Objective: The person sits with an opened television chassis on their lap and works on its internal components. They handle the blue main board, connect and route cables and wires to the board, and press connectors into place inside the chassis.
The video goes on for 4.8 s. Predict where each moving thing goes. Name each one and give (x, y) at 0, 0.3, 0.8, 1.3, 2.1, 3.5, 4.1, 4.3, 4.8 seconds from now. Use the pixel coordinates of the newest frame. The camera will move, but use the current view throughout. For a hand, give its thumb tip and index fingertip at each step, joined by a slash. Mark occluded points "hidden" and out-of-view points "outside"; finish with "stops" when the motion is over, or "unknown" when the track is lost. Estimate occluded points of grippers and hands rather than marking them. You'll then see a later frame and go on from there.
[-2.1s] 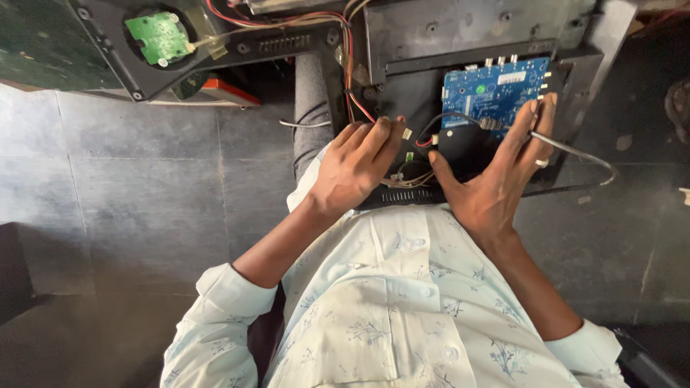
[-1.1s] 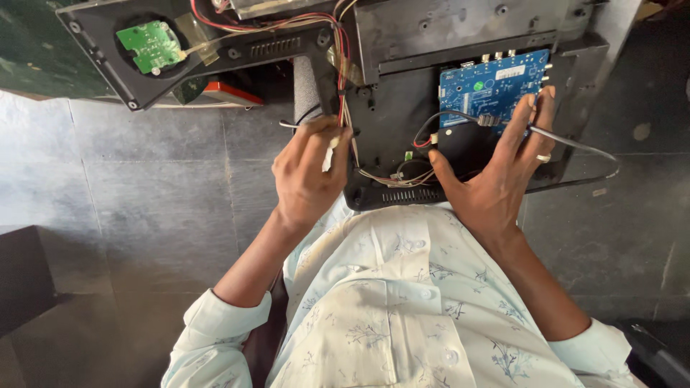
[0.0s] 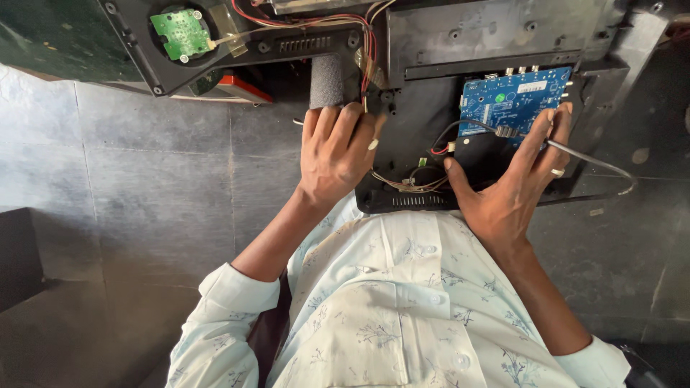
blue main circuit board: (512, 106) (512, 106) (512, 106) (510, 109) (507, 111) (505, 109) (506, 111) (504, 110) (498, 110)
red and black wire with white connector: (364, 97) (363, 101) (360, 111) (357, 114) (351, 120) (383, 118) (389, 99) (382, 99) (376, 94)
left hand: (377, 125)/(371, 118) (364, 129)/(364, 125) (363, 107)/(353, 110) (361, 111)/(349, 114) (354, 121)/(346, 124) (403, 148)/(405, 143) (431, 134)/(444, 111) (433, 115)/(435, 108) (432, 114)/(426, 109)

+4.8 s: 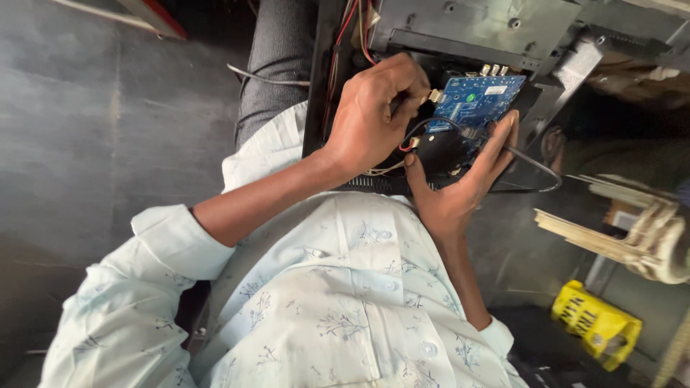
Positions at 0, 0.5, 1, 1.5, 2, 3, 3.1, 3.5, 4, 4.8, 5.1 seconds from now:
blue main circuit board: (477, 106) (467, 104) (467, 107) (467, 108) (478, 108) (493, 110) (492, 111) (481, 110) stops
red and black wire with white connector: (370, 58) (365, 58) (365, 64) (365, 63) (379, 60) (415, 81) (415, 81) (415, 81) (408, 80) (405, 77) (403, 77)
left hand: (418, 96)/(416, 90) (419, 103)/(417, 94) (430, 119)/(416, 104) (431, 108)/(400, 112) (436, 104)/(427, 95) (450, 136)/(461, 91) (449, 139)/(463, 92) (410, 137)/(416, 123) (367, 52)/(370, 49) (374, 68)/(364, 60) (367, 86)/(361, 54)
right hand: (407, 153)/(512, 121) (400, 155)/(501, 119) (399, 149)/(493, 112) (395, 152)/(491, 117) (404, 154)/(502, 116) (422, 151)/(504, 121) (421, 152)/(502, 121) (414, 148)/(505, 121) stops

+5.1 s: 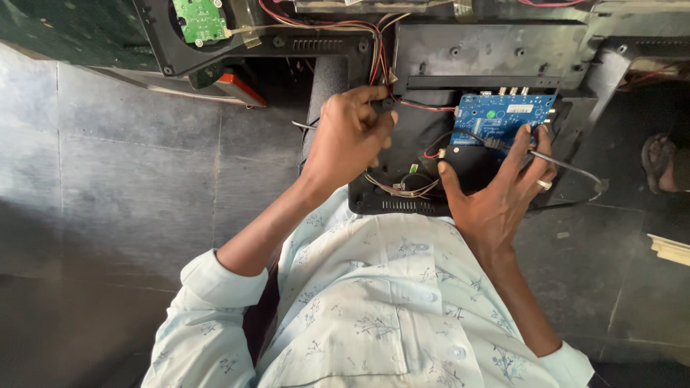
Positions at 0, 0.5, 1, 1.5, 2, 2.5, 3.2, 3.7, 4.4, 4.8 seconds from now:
blue main circuit board: (501, 121) (498, 120) (500, 125) (506, 127) (506, 126) (503, 123) (497, 122) (472, 129) stops
left hand: (389, 117)/(384, 94) (389, 114)/(386, 96) (385, 117)/(390, 103) (383, 114)/(395, 95) (403, 102)/(398, 105) (410, 105)/(407, 103) (388, 121)/(393, 103) (361, 89)/(339, 78) (360, 76)/(350, 63) (364, 71)/(353, 57)
right hand: (442, 167)/(526, 127) (442, 167)/(524, 126) (451, 177)/(542, 148) (453, 177)/(542, 148) (452, 179)/(540, 150) (450, 173)/(534, 143) (436, 166)/(524, 134) (421, 153)/(431, 143) (375, 90)/(373, 65) (378, 87)/(376, 61)

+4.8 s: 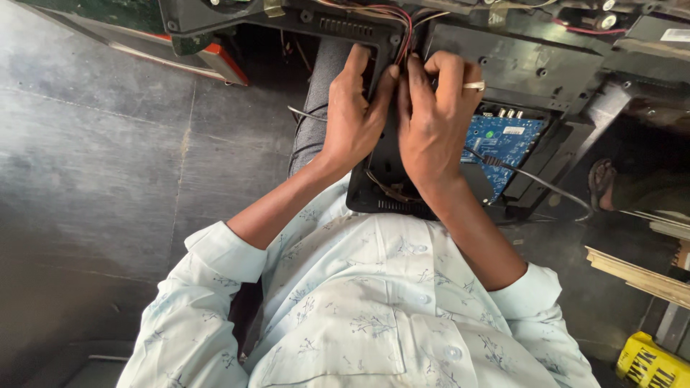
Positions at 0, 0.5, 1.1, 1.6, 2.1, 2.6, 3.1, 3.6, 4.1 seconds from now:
red and cream wire bundle with black switch: (350, 8) (350, 8) (350, 8) (350, 8) (350, 8) (322, 41) (306, 33) (288, 8) (308, 28)
left hand: (393, 69)/(385, 52) (390, 68)/(383, 50) (389, 66)/(383, 49) (390, 66)/(385, 47) (351, 44)/(324, 40) (303, 44)/(309, 29) (310, 27)/(298, 20) (291, 9)/outside (300, 32)/(304, 12)
right hand: (405, 88)/(411, 61) (400, 81)/(411, 57) (404, 76)/(413, 58) (409, 77)/(414, 69) (409, 84)/(414, 67) (411, 77)/(415, 69) (411, 80)/(415, 69) (410, 79)/(415, 67) (417, 70)/(422, 53)

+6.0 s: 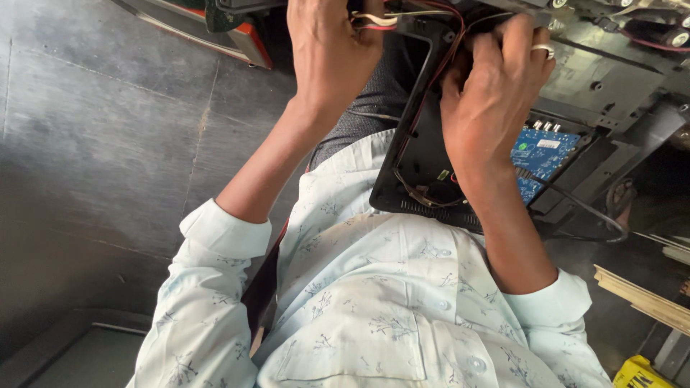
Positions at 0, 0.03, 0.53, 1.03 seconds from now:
red and cream wire bundle with black switch: (395, 18) (399, 13) (384, 8) hidden
left hand: (370, 8)/outside (369, 6)/outside outside unknown

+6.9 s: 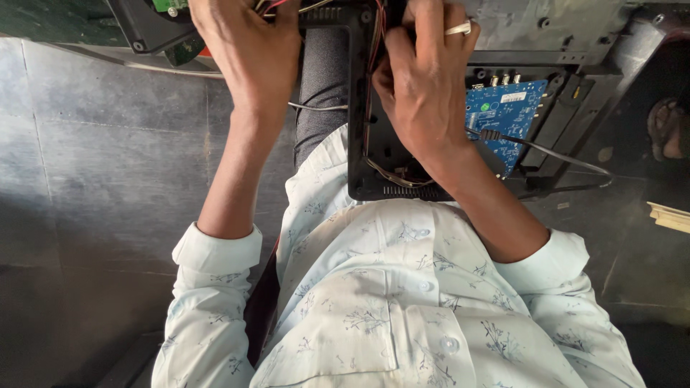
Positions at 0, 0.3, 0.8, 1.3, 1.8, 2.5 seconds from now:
right hand: (397, 74)/(398, 57) (388, 82)/(395, 66) (398, 73)/(397, 57) (510, 22)/(510, 10) outside outside

